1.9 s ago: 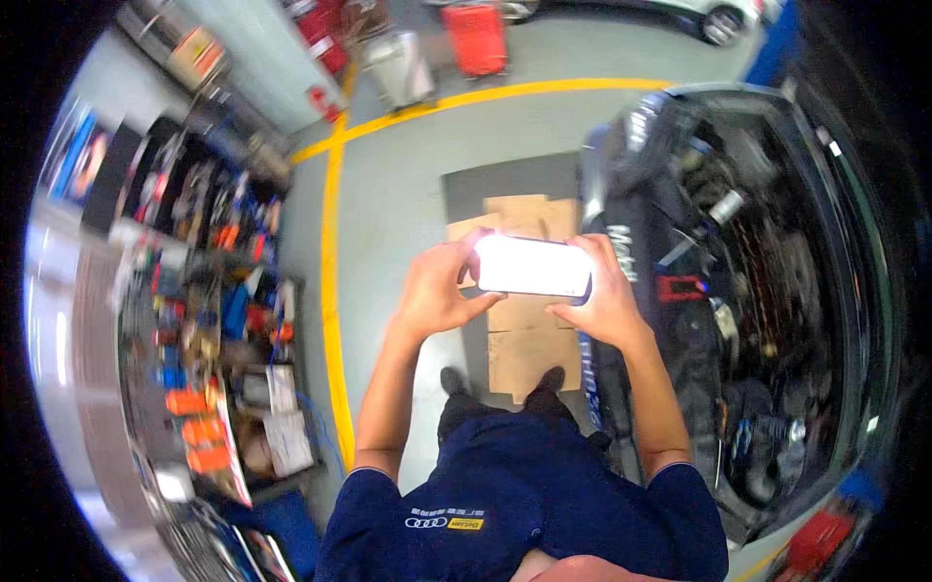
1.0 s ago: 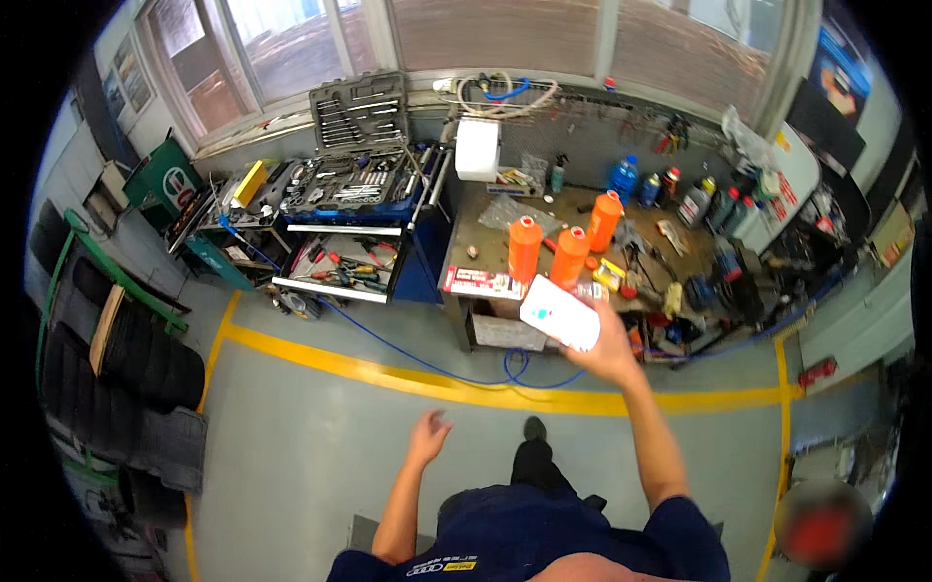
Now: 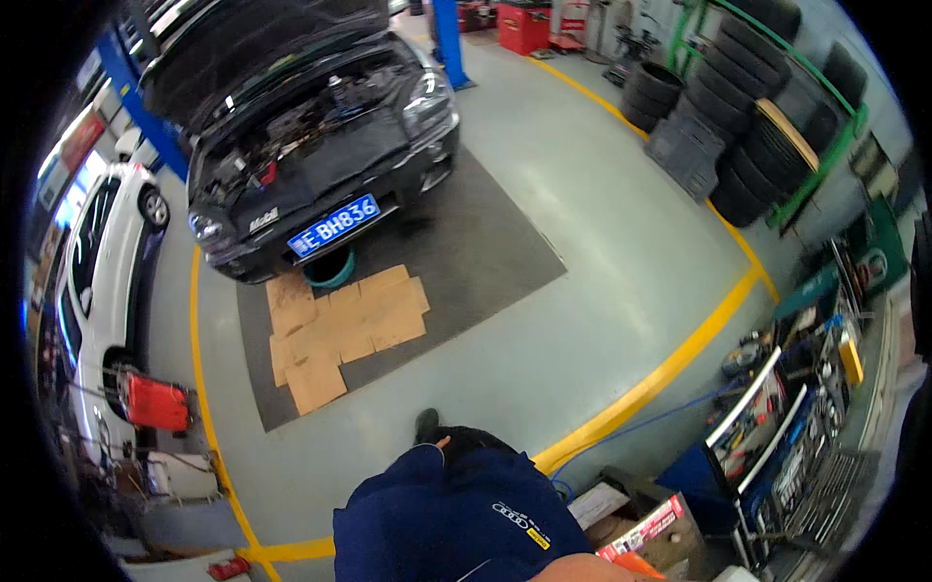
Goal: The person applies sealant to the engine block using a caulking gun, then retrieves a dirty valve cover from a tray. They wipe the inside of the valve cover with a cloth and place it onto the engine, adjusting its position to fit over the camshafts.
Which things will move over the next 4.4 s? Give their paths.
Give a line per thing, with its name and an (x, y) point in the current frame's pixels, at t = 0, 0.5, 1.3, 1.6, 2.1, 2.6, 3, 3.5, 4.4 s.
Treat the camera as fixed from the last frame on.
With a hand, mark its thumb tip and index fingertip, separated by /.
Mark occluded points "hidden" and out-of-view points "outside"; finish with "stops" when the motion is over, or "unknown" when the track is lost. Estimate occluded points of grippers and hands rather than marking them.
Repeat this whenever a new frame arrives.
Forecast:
black and red work light: (268, 167) (268, 167) (268, 167) (268, 167) (273, 155) (254, 122) (269, 107) (275, 106) (257, 77)
left hand: (444, 455)/(437, 459) (391, 433)/(395, 441) (285, 342)/(292, 345) (253, 249)/(255, 249) (238, 188)/(240, 187) (237, 200)/(240, 202) (238, 196)/(239, 199) (245, 190)/(241, 190) (258, 183)/(250, 185)
right hand: outside (529, 338)/(536, 327) (298, 161)/(300, 158) (279, 169)/(281, 163) (278, 182)/(292, 169) (259, 149)/(268, 135) (268, 132)/(278, 119) (272, 133)/(283, 119) (278, 91)/(278, 81)

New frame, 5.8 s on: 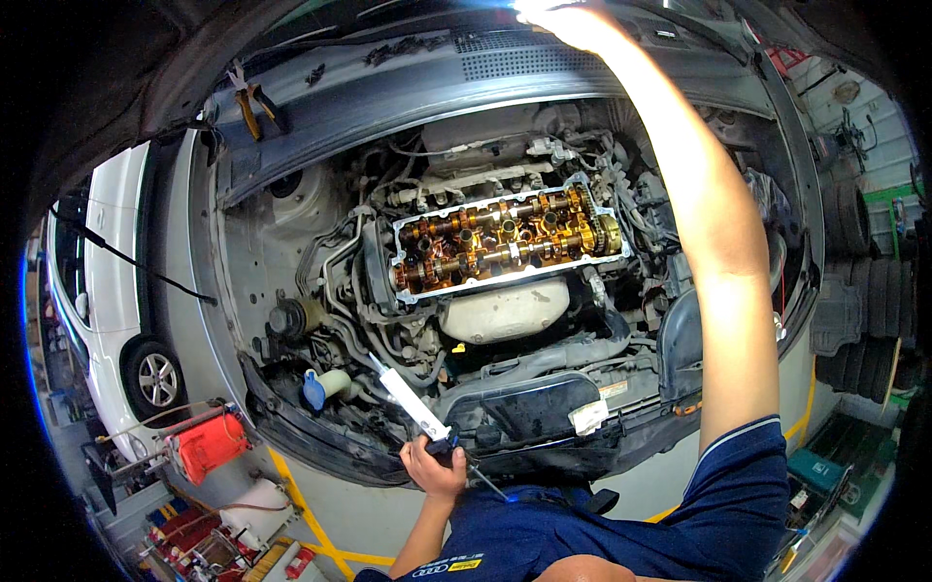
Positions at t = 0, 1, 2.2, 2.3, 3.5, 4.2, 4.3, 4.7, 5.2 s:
caulking gun with white sealant tube: (443, 442) (446, 439) (517, 482) (513, 467) (453, 331) stops
left hand: (462, 450)/(426, 436) (464, 442)/(430, 431) (457, 447)/(496, 410) (457, 425)/(494, 396) (429, 317)/(443, 314) stops
right hand: (511, 7)/outside (558, 284)/(580, 214) (556, 491)/(535, 459) (563, 479)/(535, 448) (509, 327)/(497, 314) stops

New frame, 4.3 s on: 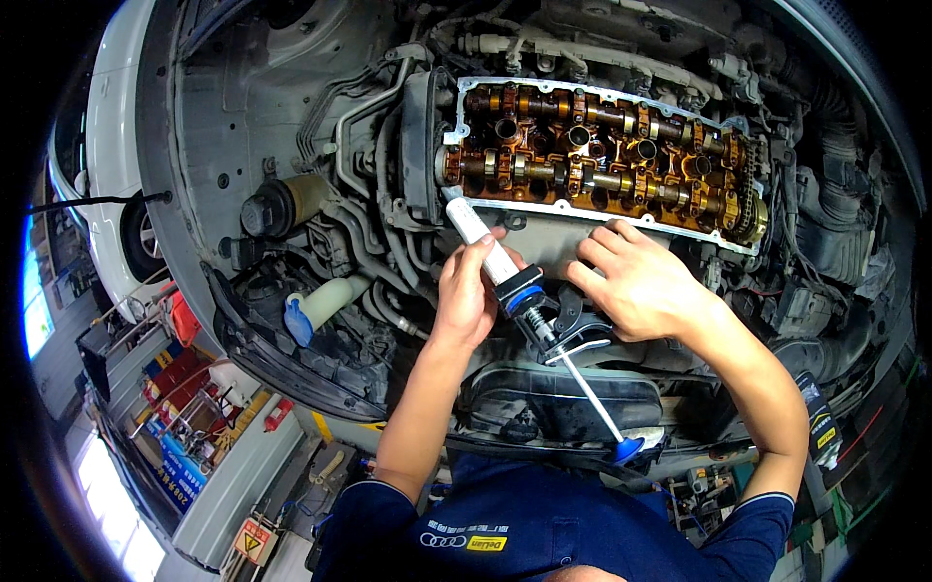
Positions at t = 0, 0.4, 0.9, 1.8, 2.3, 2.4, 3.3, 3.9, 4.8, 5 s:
caulking gun with white sealant tube: (521, 294) (521, 292) (522, 290) (527, 290) (530, 288) (532, 285) (632, 133) (586, 103) (577, 106) (579, 107)
left hand: (484, 238)/(501, 233) (483, 236)/(502, 232) (483, 236)/(501, 233) (487, 234)/(505, 233) (486, 233)/(505, 233) (485, 233)/(505, 232) (530, 129)/(571, 116) (504, 119)/(554, 114) (500, 123)/(546, 120) (501, 122)/(545, 120)
right hand: (598, 299)/(589, 275) (597, 297)/(589, 275) (599, 297)/(593, 275) (605, 295)/(597, 274) (611, 298)/(595, 271) (612, 299)/(593, 271) (673, 209)/(637, 204) (639, 151)/(613, 162) (628, 156)/(607, 163) (630, 157)/(607, 163)

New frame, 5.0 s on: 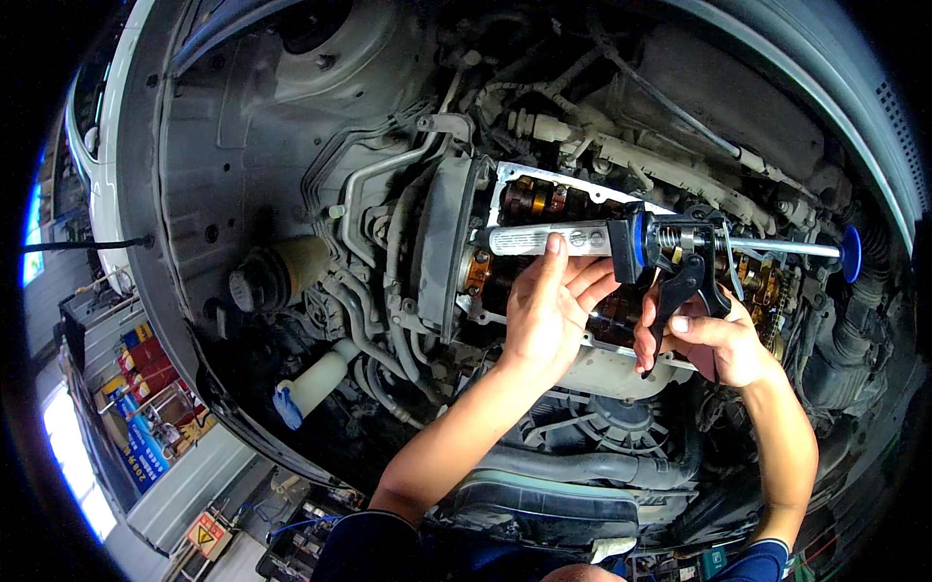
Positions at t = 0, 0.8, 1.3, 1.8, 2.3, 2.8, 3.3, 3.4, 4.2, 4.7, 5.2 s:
caulking gun with white sealant tube: (635, 243) (636, 249) (647, 315) (583, 333) (582, 330) (583, 331) (580, 330) (580, 330) (622, 284) (622, 268) (619, 266)
left hand: (543, 238)/(591, 241) (546, 243)/(593, 240) (550, 278)/(590, 278) (525, 281)/(570, 271) (520, 275)/(567, 266) (524, 278)/(569, 269) (521, 277)/(567, 267) (521, 277)/(567, 268) (547, 242)/(584, 236) (550, 228)/(571, 251) (546, 225)/(568, 247)
right hand: (678, 325)/(649, 315) (673, 339)/(651, 321) (646, 401)/(638, 367) (607, 395)/(606, 372) (609, 394)/(605, 371) (610, 393)/(607, 371) (606, 397)/(605, 367) (605, 397)/(605, 366) (616, 373)/(613, 347) (623, 359)/(618, 336) (624, 359)/(617, 332)

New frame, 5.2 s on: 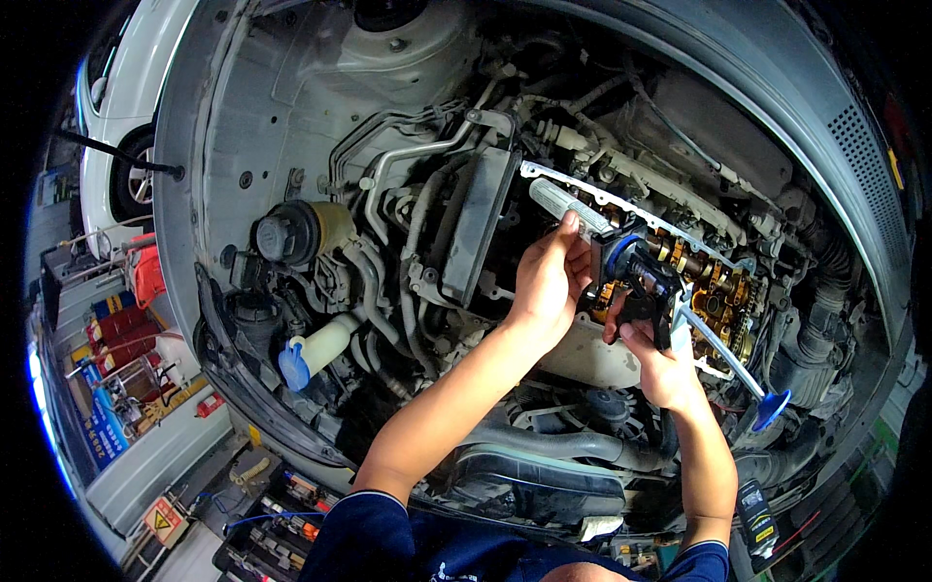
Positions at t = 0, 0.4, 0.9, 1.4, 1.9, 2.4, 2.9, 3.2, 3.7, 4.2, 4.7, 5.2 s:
caulking gun with white sealant tube: (620, 253) (614, 247) (611, 241) (617, 249) (638, 280) (628, 377) (709, 381) (744, 379) (771, 381) (764, 369) stops
left hand: (565, 214)/(580, 235) (560, 213)/(584, 223) (557, 210)/(587, 223) (565, 207)/(586, 230) (585, 230)/(605, 244) (622, 303)/(647, 303) (731, 334)/(727, 343) (766, 337)/(755, 343) (767, 351)/(765, 365) (759, 340)/(758, 356) stops
right hand: (620, 332)/(615, 310) (620, 334)/(612, 313) (626, 333)/(615, 311) (620, 330)/(612, 314) (614, 357)/(619, 325) (571, 455)/(614, 405) (636, 462)/(699, 420) (697, 442)/(727, 413) (725, 434)/(738, 403) (723, 419)/(732, 392) stops

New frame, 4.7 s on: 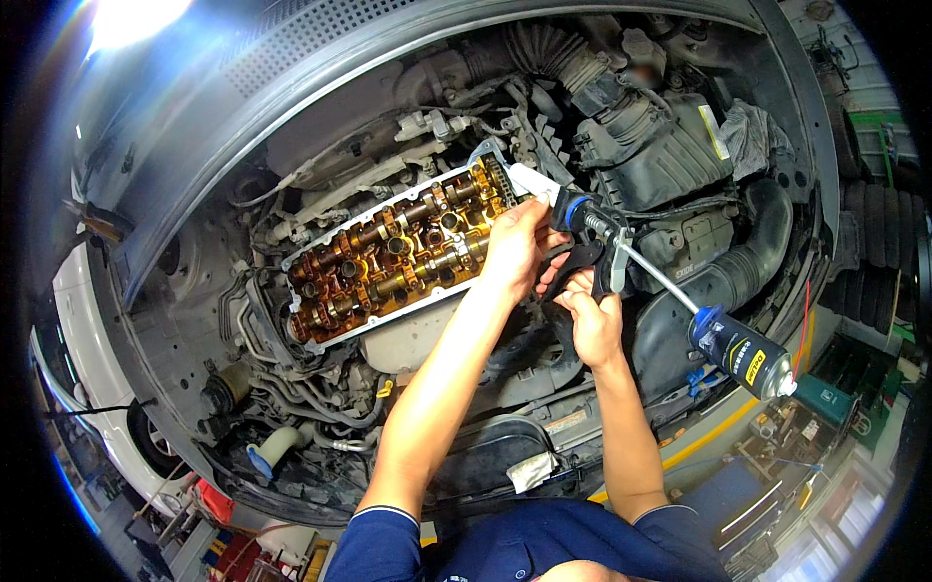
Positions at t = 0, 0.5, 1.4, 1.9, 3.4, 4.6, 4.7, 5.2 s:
caulking gun with white sealant tube: (572, 211) (571, 210) (572, 213) (578, 220) (581, 232) (640, 287) (637, 284) (604, 296)
right hand: (567, 295)/(557, 264) (567, 290)/(557, 263) (567, 294)/(558, 265) (571, 305)/(564, 271) (577, 314)/(567, 284) (616, 368)/(613, 327) (614, 369)/(612, 330) (595, 369)/(594, 334)

